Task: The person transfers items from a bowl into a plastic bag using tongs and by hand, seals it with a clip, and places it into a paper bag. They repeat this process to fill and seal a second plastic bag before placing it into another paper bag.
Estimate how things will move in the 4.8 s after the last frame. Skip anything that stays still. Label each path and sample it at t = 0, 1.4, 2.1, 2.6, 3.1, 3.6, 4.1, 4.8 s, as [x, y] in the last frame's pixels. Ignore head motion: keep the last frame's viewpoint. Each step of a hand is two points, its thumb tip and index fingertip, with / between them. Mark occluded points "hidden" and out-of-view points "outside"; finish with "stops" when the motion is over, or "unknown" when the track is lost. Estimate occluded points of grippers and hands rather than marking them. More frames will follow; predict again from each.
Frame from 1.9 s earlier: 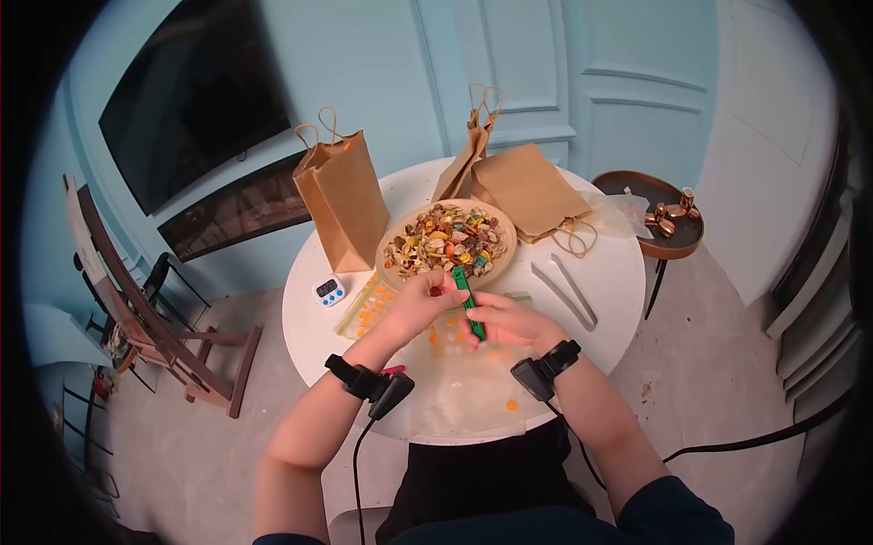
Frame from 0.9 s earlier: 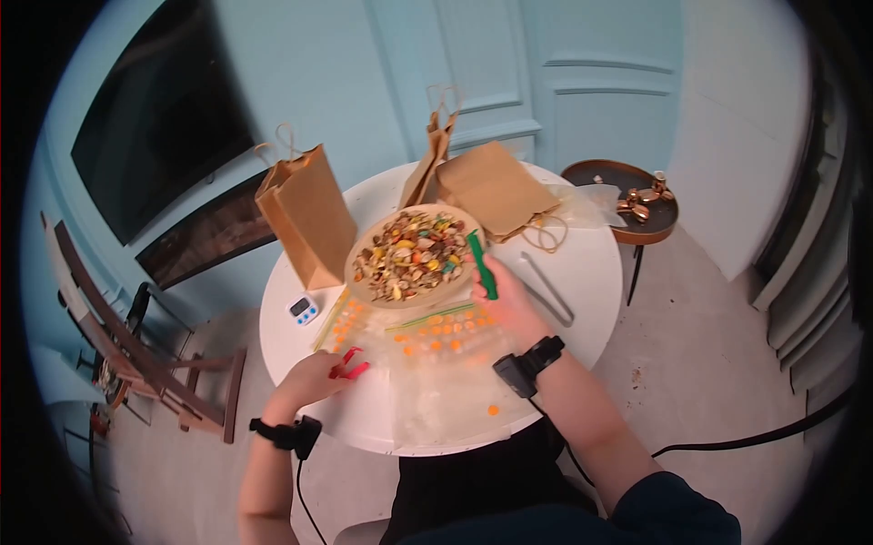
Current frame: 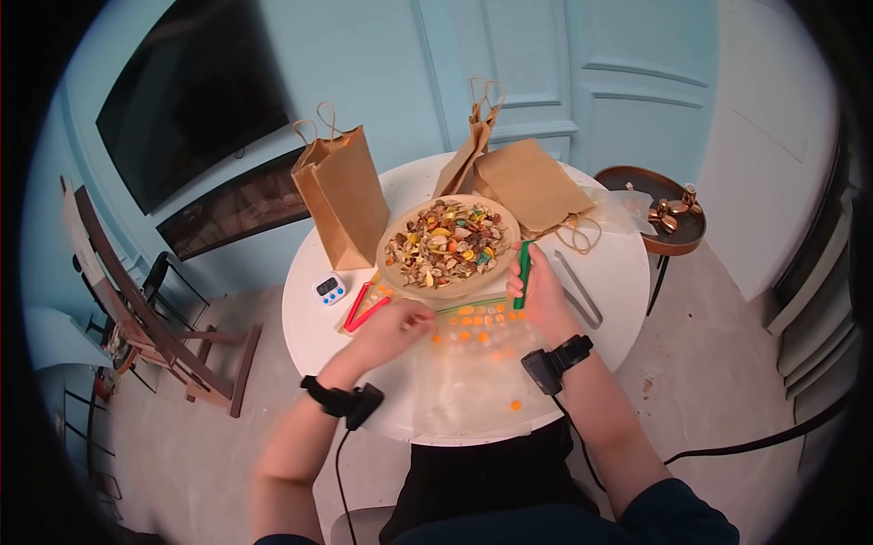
pink-red sealing clip: [362, 311] [362, 311] [362, 311] [362, 311] [362, 311] [362, 311] [366, 310] [450, 335]
orange-dotted zip bag: [472, 368] [470, 358] [500, 272] [500, 265] [479, 278] [479, 384] [480, 391] [488, 390]
left hand: [426, 331]/[424, 309] [411, 294]/[408, 297] [423, 353]/[414, 332] [386, 373]/[403, 357] [411, 402]/[434, 381] [393, 374]/[398, 355] [357, 327]/[351, 310] [441, 365]/[432, 353]
right hand: [532, 244]/[514, 247] [502, 273]/[498, 269] [559, 244]/[541, 235] [563, 245]/[544, 235] [545, 217]/[533, 206] [485, 320]/[486, 313] [467, 382]/[445, 369] [443, 326]/[441, 332]

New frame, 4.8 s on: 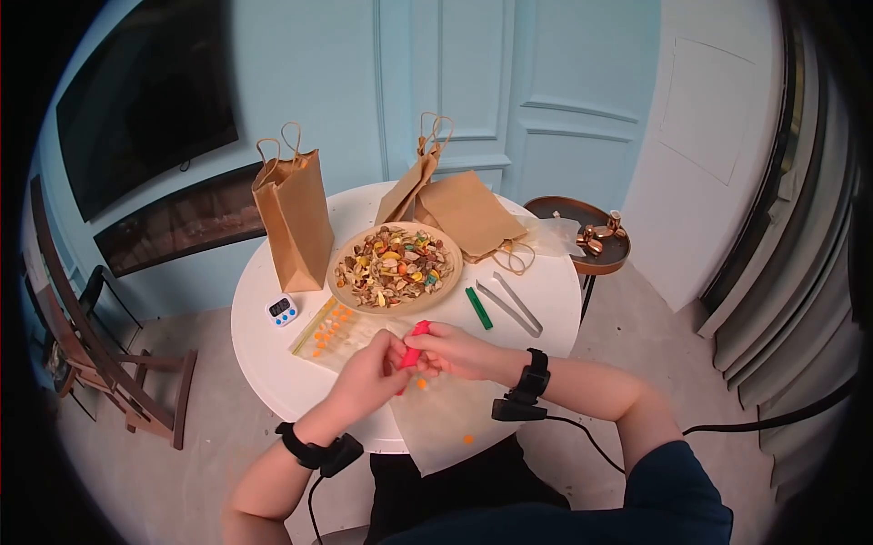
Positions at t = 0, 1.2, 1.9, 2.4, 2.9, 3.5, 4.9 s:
pink-red sealing clip: [415, 345] [493, 329] [486, 319] stops
brown paper bag: [295, 221] [298, 219] [281, 155] [311, 141] [280, 205] [387, 149] [386, 117]
left hand: [413, 370]/[403, 360] [292, 198]/[278, 179] [267, 224]/[266, 214] [273, 227]/[277, 208] [264, 202]/[261, 199] [308, 151]/[323, 154] [294, 156]/[325, 157]
right hand: [410, 336]/[405, 343] [467, 302]/[459, 290] [435, 309]/[420, 296] [441, 319]/[426, 308] [429, 238]/[423, 224] [484, 149]/[450, 159] [463, 63]/[455, 68]

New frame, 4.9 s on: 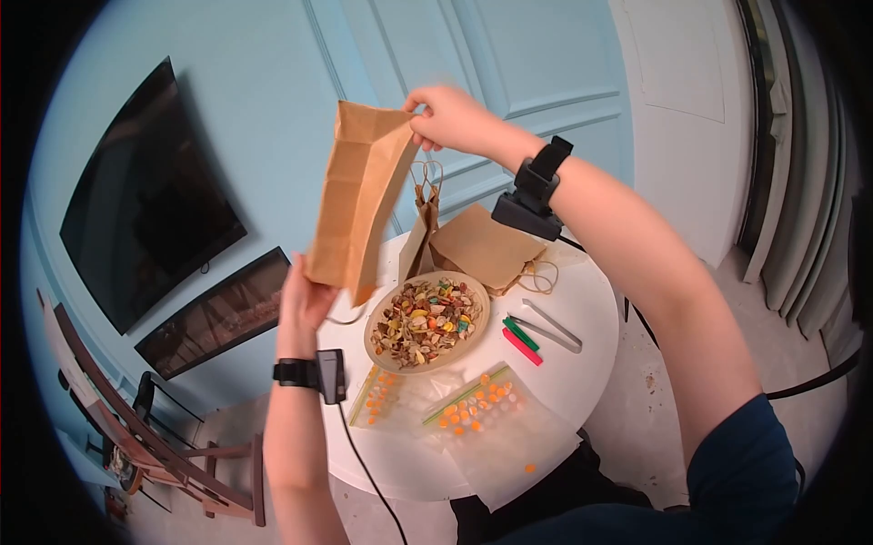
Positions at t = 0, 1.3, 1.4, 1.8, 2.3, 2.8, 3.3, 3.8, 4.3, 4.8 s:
brown paper bag: [359, 202] [298, 286] [307, 294] stops
torn brown paper bag: [420, 234] [405, 234] [400, 222] [387, 196] [396, 353] [319, 342] [353, 362] [354, 358] [368, 369] [382, 326]
left hand: [295, 252]/[325, 243] [298, 277]/[290, 268] [297, 277]/[289, 267] [307, 255]/[304, 215] [331, 326]/[337, 268] [294, 360]/[293, 344] [283, 431]/[292, 425] [294, 427]/[295, 435] [295, 420]/[285, 407] [390, 400]/[392, 394]
right hand: [413, 119]/[409, 126] [411, 214]/[414, 212] [397, 201]/[403, 201] [356, 189]/[363, 183] [342, 300]/[349, 291] [359, 333]/[364, 319] [377, 290]/[375, 259] [401, 324]/[366, 268] [406, 393]/[377, 382] [325, 376]/[299, 349]

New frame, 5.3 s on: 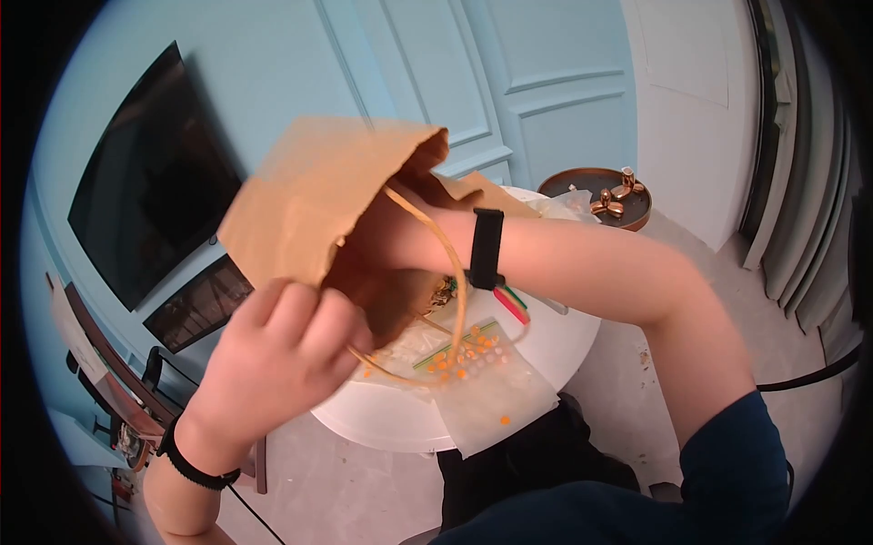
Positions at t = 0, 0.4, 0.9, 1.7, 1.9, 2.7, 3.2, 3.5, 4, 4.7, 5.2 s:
pink-red sealing clip: hidden hidden hidden hidden hidden hidden [318, 206] [494, 297] [488, 314] stops
torn brown paper bag: [341, 218] [358, 185] [368, 182] [362, 195] [374, 210] [375, 295] [351, 322] [330, 320] [341, 315] [369, 345] [307, 214]
left hand: [338, 338]/[341, 336] [274, 292]/[267, 295] [303, 319]/[312, 302] [330, 345]/[333, 338] [331, 335]/[334, 322] [309, 303]/[325, 299] [237, 293]/[244, 271] [223, 284]/[222, 273] [242, 325]/[248, 310] [345, 443]/[285, 380] [216, 217]/[206, 213]
right hand: [338, 214]/[325, 168] [369, 209]/[340, 172] [356, 181]/[348, 154] [348, 205]/[341, 182] [364, 245]/[340, 206] [337, 285]/[320, 271] [428, 184]/[434, 181] [520, 276]/[528, 275] [454, 290]/[431, 221] [399, 285]/[407, 285] [419, 166]/[409, 126]

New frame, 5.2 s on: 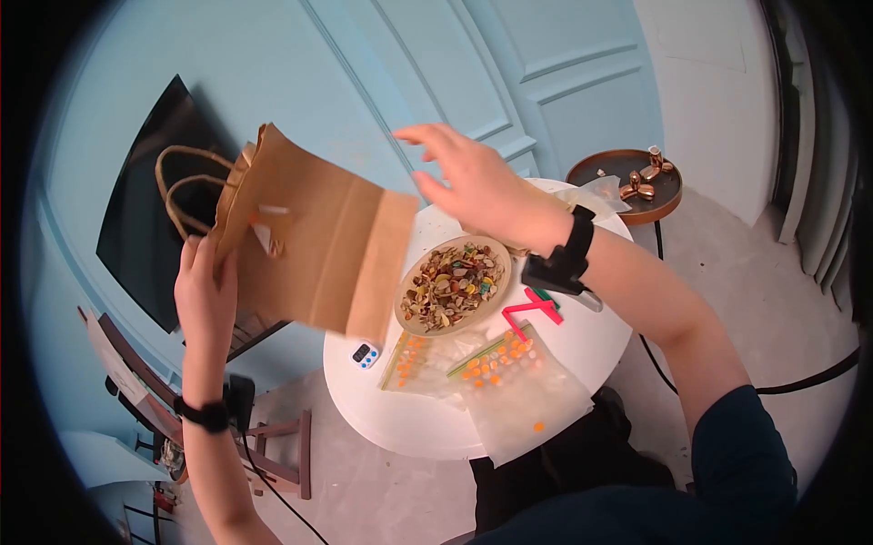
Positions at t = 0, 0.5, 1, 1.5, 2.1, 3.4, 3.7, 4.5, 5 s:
torn brown paper bag: [316, 238] [368, 221] [388, 236] [388, 238] [396, 226] [390, 235] [392, 232] [416, 243] [403, 252]
brown paper bag: [510, 206] [510, 206] [502, 200] [503, 205] [497, 194] [510, 205] stops
left hand: [227, 252]/[216, 250] [336, 214]/[336, 206] [368, 224]/[366, 221] [357, 232]/[357, 227] [379, 230]/[378, 209] [394, 297]/[389, 280] [380, 257]/[374, 249] [389, 272]/[392, 269] [412, 411]/[420, 395]
right hand: [423, 177]/[406, 137] [550, 193]/[549, 175] [545, 213]/[546, 205] [535, 216]/[536, 219] [505, 158]/[506, 164] [527, 386]/[508, 374] [540, 392]/[518, 377] [542, 378]/[522, 365] [502, 314]/[495, 306]

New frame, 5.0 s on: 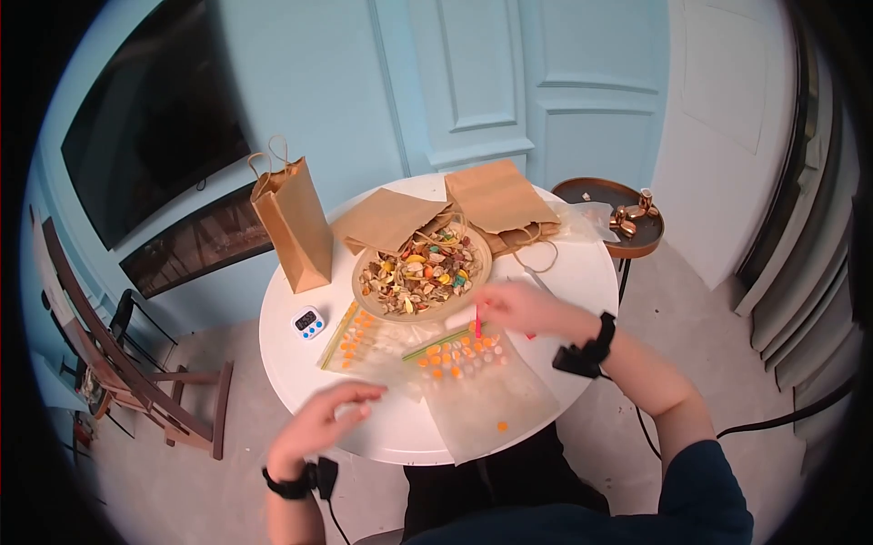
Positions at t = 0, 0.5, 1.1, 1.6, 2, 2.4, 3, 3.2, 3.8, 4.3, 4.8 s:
orange-dotted zip bag: [482, 390] [482, 390] [482, 390] [482, 390] [482, 389] [490, 389] [449, 397] [463, 407] [470, 403] [421, 387] [390, 396]
orange-dotted zip bag: hidden hidden hidden hidden hidden hidden hidden hidden hidden [491, 424] [492, 397]
left hand: [370, 411]/[381, 393] [351, 431]/[359, 417] unknown
right hand: [486, 318]/[478, 307] [450, 220]/[450, 218] [453, 180]/[464, 160] [488, 321]/[498, 318] [502, 352]/[494, 332] [513, 362]/[500, 345] [483, 341]/[474, 334] [479, 372]/[470, 341] [499, 383]/[474, 351] [452, 329]/[432, 317] [510, 381]/[519, 368]

